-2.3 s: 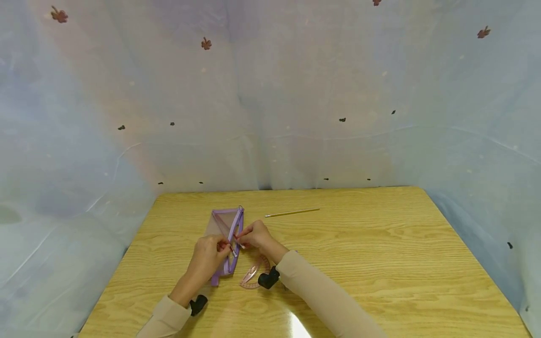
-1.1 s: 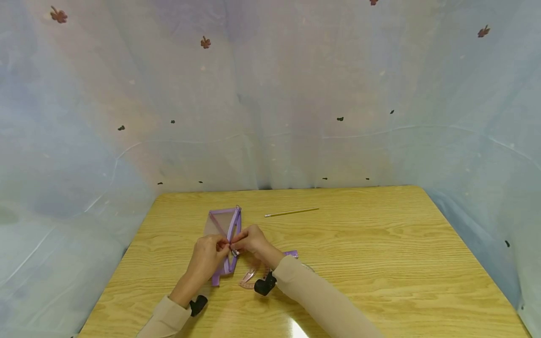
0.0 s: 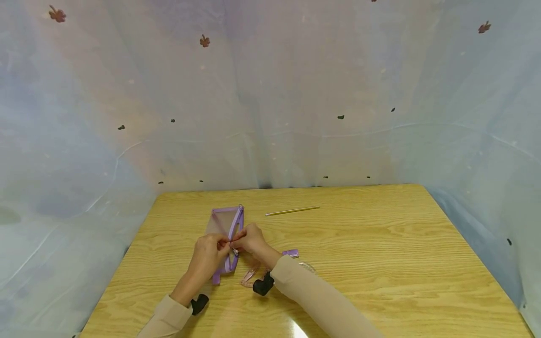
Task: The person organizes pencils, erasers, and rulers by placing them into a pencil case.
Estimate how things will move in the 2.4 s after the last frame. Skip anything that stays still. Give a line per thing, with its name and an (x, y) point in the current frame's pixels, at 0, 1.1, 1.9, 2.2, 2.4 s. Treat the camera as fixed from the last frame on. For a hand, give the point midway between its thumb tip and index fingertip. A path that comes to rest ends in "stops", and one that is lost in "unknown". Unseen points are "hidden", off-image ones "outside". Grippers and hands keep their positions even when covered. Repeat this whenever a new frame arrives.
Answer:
right hand: (228, 246) (232, 242) (245, 232) (250, 229) (253, 227)

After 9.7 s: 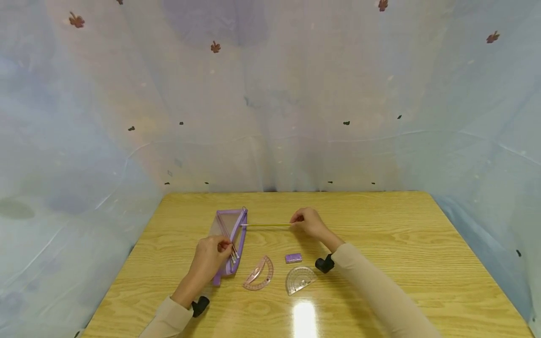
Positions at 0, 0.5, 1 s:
yellow pencil: (269, 224) (261, 225) (255, 223)
right hand: (289, 224) (281, 225) (276, 225)

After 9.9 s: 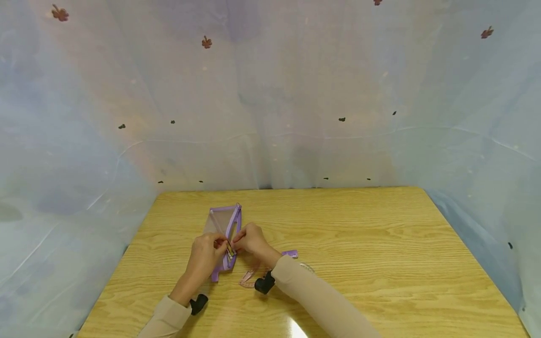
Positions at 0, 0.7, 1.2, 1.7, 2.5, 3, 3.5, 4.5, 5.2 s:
right hand: (229, 246) (235, 243) (243, 241) (256, 241) (275, 247) (284, 252) (290, 258) (290, 257) (285, 250)

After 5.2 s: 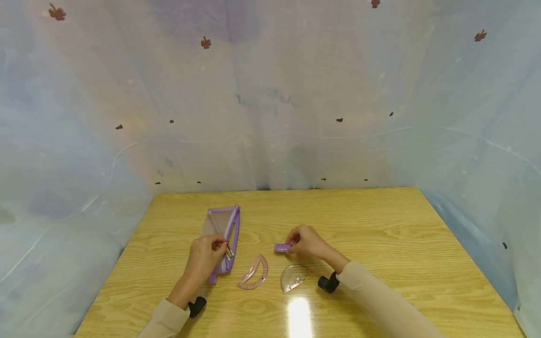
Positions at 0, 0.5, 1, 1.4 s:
purple eraser: (282, 248) (278, 243) (273, 241) (270, 238)
right hand: (284, 251) (277, 245) (274, 244) (270, 241)

